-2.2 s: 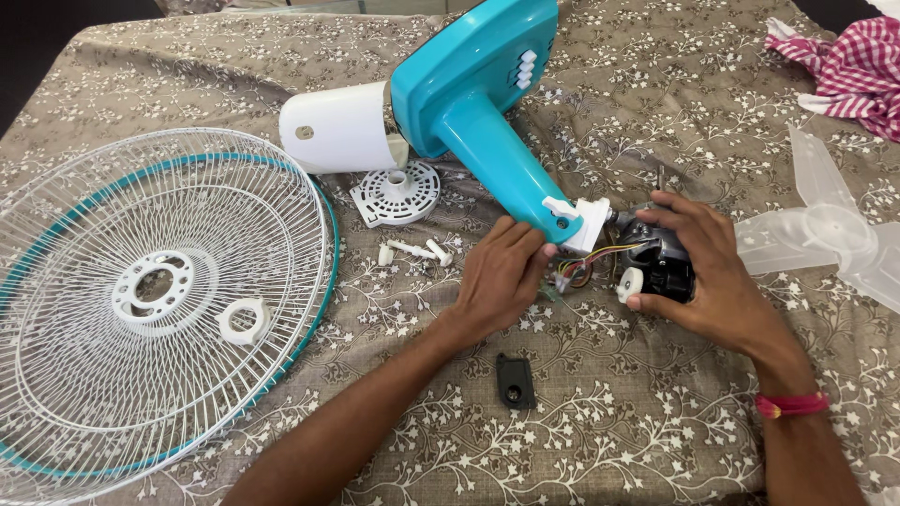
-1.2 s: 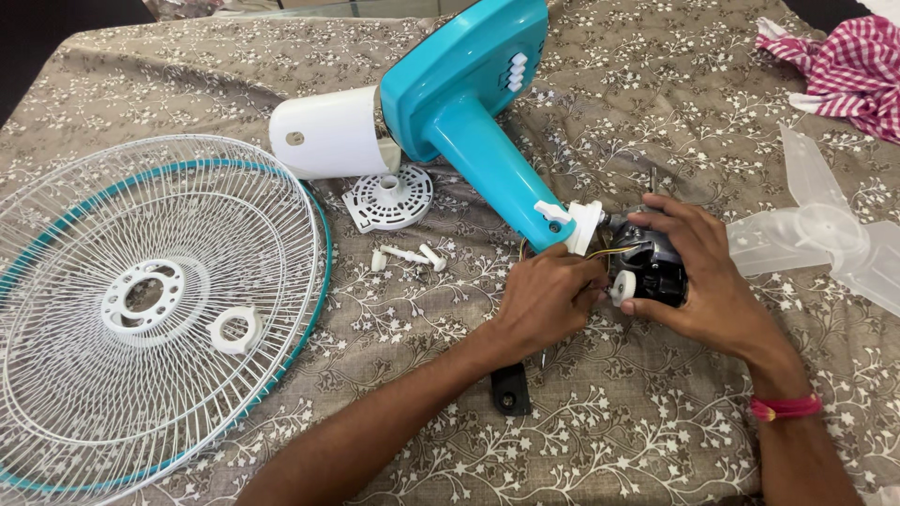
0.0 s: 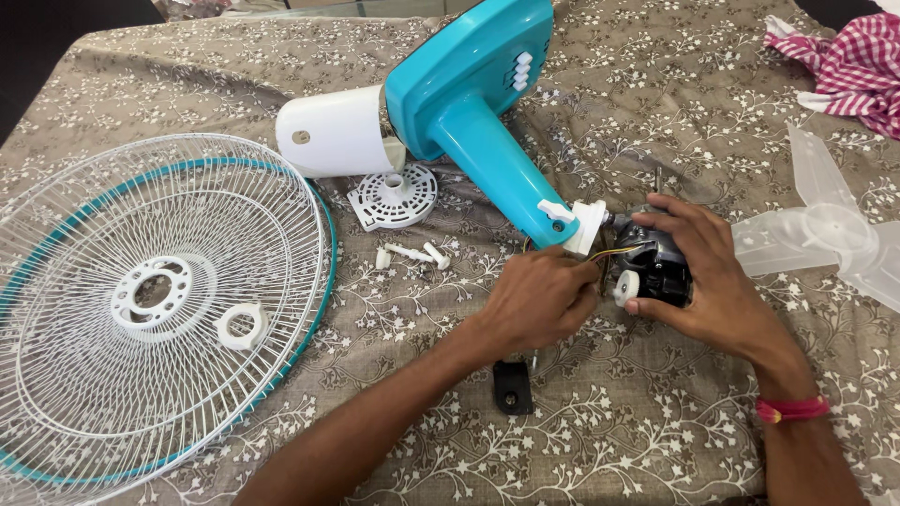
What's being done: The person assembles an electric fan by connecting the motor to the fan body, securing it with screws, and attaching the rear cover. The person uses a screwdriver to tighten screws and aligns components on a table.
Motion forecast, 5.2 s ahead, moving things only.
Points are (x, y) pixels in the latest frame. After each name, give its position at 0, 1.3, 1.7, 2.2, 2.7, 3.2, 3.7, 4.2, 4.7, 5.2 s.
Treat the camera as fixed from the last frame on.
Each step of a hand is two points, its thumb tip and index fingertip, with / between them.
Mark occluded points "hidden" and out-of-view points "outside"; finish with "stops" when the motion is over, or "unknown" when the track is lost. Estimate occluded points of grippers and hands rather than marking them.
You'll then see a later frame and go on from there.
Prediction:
green-handled screwdriver: (534, 361) hidden (532, 373) (516, 338) (463, 360) (457, 294) stops
fan motor with wires: (654, 261) (656, 265) (652, 267) (654, 263) (658, 268) (679, 243) stops
left hand: (588, 290)/(576, 292) (532, 310)/(542, 285) (578, 302)/(579, 270) (543, 269)/(530, 281) (511, 293)/(491, 277) (554, 240)/(524, 219) (545, 227)/(551, 230) (549, 230)/(542, 227) (540, 237)/(541, 231) (547, 230)/(545, 231)
right hand: (624, 311)/(638, 218) (623, 323)/(637, 222) (627, 324)/(637, 223) (622, 300)/(637, 224) (626, 245)/(623, 218) (578, 219)/(551, 208) (539, 227)/(587, 205) (564, 222)/(545, 209) (534, 233)/(557, 203) (570, 220)/(534, 201)

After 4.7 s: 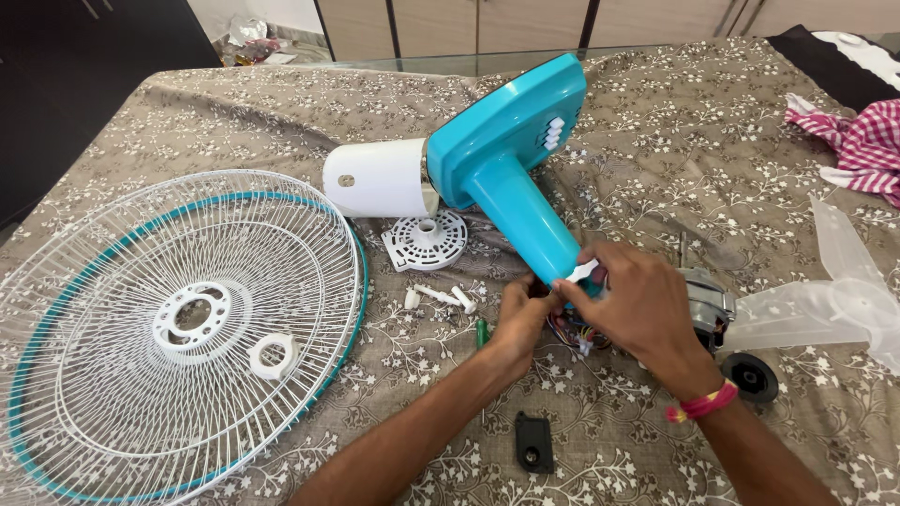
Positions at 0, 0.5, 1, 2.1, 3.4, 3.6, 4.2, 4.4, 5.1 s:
left hand: (564, 290)/(565, 284) (573, 284)/(570, 285) (568, 288)/(569, 287) (562, 285)/(565, 280) (568, 288)/(566, 284) (567, 291)/(561, 282) (572, 287)/(565, 282) (573, 287)/(566, 282) (571, 309)/(579, 288)
right hand: (561, 287)/(584, 260) (597, 278)/(563, 257) (571, 284)/(593, 263) (561, 293)/(587, 242) (563, 284)/(595, 239) (570, 280)/(587, 246) (588, 275)/(576, 258) (589, 272)/(570, 249) (597, 276)/(609, 252)

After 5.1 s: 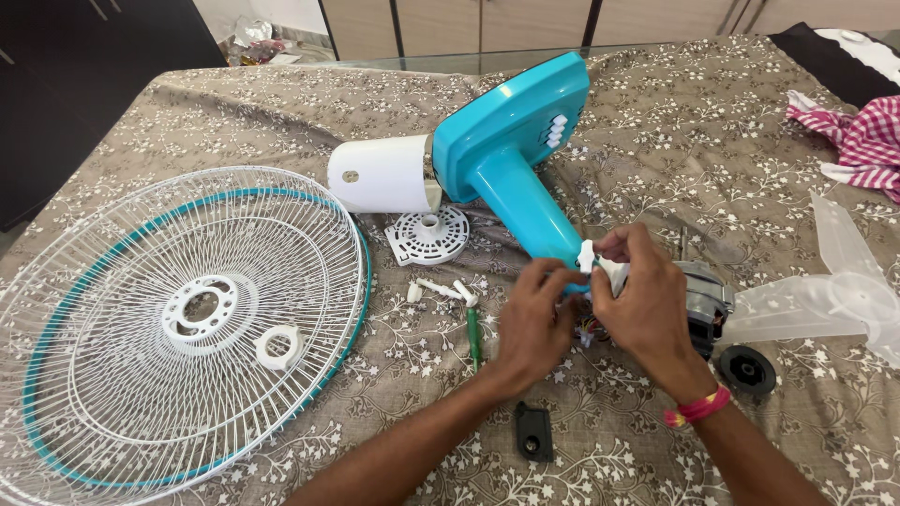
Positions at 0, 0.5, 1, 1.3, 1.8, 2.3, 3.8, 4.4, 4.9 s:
green-handled screwdriver: (474, 343) (474, 343) (474, 343) (474, 343) (474, 343) (474, 343) (474, 343) (474, 343) (459, 354)
white plastic wing knob: (586, 256) (585, 259) (585, 261) (582, 257) (587, 264) (582, 263) (516, 272) hidden hidden
left hand: (572, 300)/(579, 280) (567, 304)/(560, 248) (574, 303)/(569, 257) (584, 323)/(589, 270) (588, 317)/(585, 256) (569, 306)/(574, 289) (540, 267)/(534, 258) (428, 314)/(434, 287) (415, 315)/(417, 273)
right hand: (597, 268)/(609, 244) (594, 271)/(588, 244) (601, 265)/(605, 242) (589, 278)/(594, 242) (598, 267)/(600, 234) (596, 271)/(574, 250) (568, 288)/(564, 256) (517, 336)/(495, 313) (480, 368)/(478, 340)

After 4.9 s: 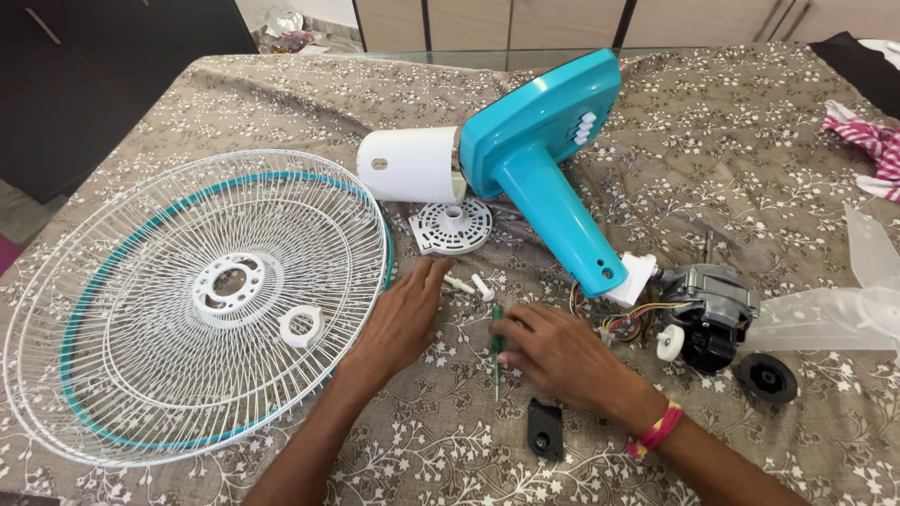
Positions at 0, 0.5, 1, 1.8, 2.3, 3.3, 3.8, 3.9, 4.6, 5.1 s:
green-handled screwdriver: (496, 340) (513, 345) (645, 242) (674, 239) (668, 238) (652, 231) stops
left hand: (437, 306)/(441, 265) (396, 323)/(409, 278) (478, 321)/(475, 306) (598, 274)/(603, 277) (604, 277)/(596, 268) (603, 279)/(594, 269) (602, 279)/(605, 280) stops
right hand: (502, 362)/(500, 333) (499, 365)/(509, 338) (629, 237)/(646, 196) (644, 241)/(655, 213) (643, 235)/(653, 209) (630, 247)/(644, 209) (631, 251)/(648, 214) (634, 249)/(654, 214) (646, 238)/(655, 202) (649, 241)/(654, 203)

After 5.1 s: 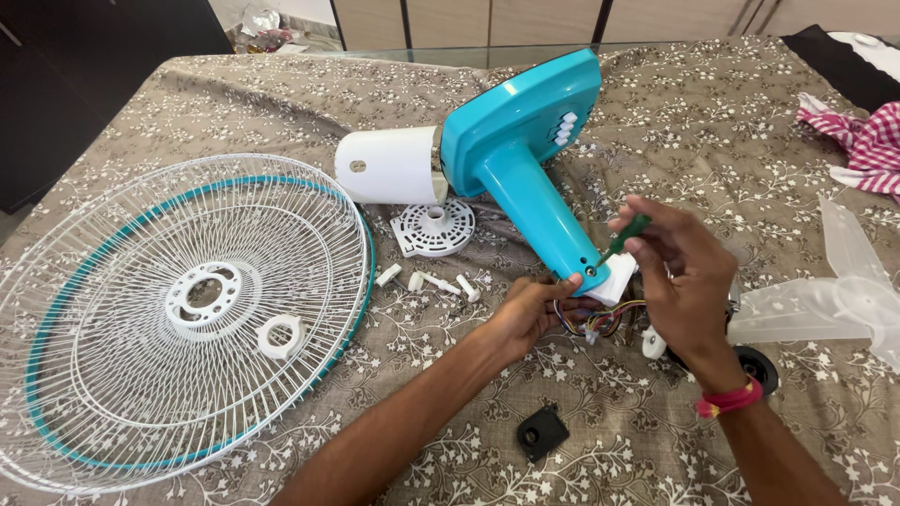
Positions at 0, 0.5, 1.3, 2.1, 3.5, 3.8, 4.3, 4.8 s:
right hand: (625, 240)/(629, 202) (622, 241)/(633, 197) (616, 247)/(626, 207) (618, 256)/(629, 223) (603, 259)/(611, 221) (619, 250)/(619, 213) (609, 252)/(618, 221) (629, 243)/(629, 203)

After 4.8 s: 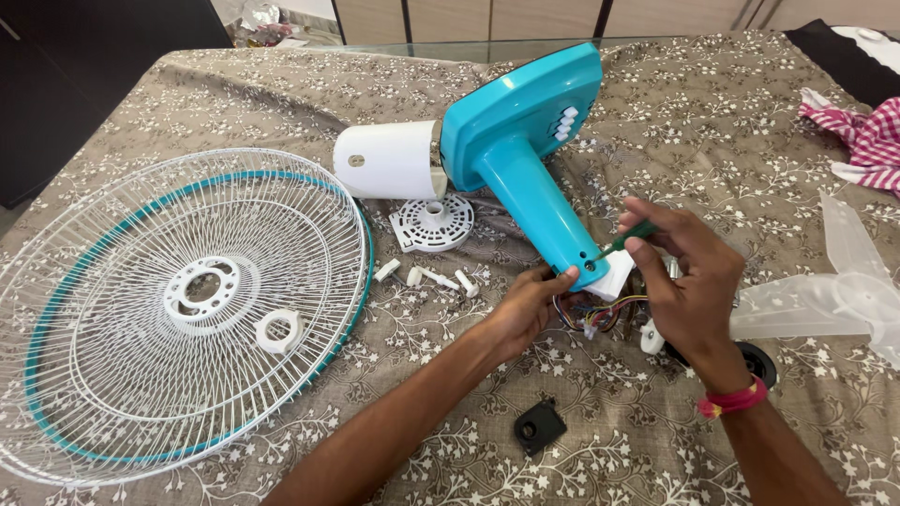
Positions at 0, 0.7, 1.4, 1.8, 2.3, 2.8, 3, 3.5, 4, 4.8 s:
long metal bolt: (591, 266) (591, 266) (595, 261) (597, 259) (597, 259) (515, 287) (485, 297) (419, 320) hidden hidden
left hand: (575, 269)/(583, 269) (574, 271)/(584, 279) (573, 273)/(597, 271) (575, 276)/(592, 272) (570, 278)/(565, 286) (469, 277)/(460, 303) (438, 291)/(422, 316) (411, 273)/(405, 292) (432, 315)/(403, 296) (412, 347)/(412, 324)
right hand: (631, 238)/(630, 198) (632, 237)/(637, 202) (606, 259)/(613, 222) (600, 259)/(610, 250) (606, 246)/(619, 237) (518, 293)/(530, 283) (476, 305)/(488, 296) (422, 308)/(423, 286) (452, 315)/(448, 307) (440, 350)/(425, 313)

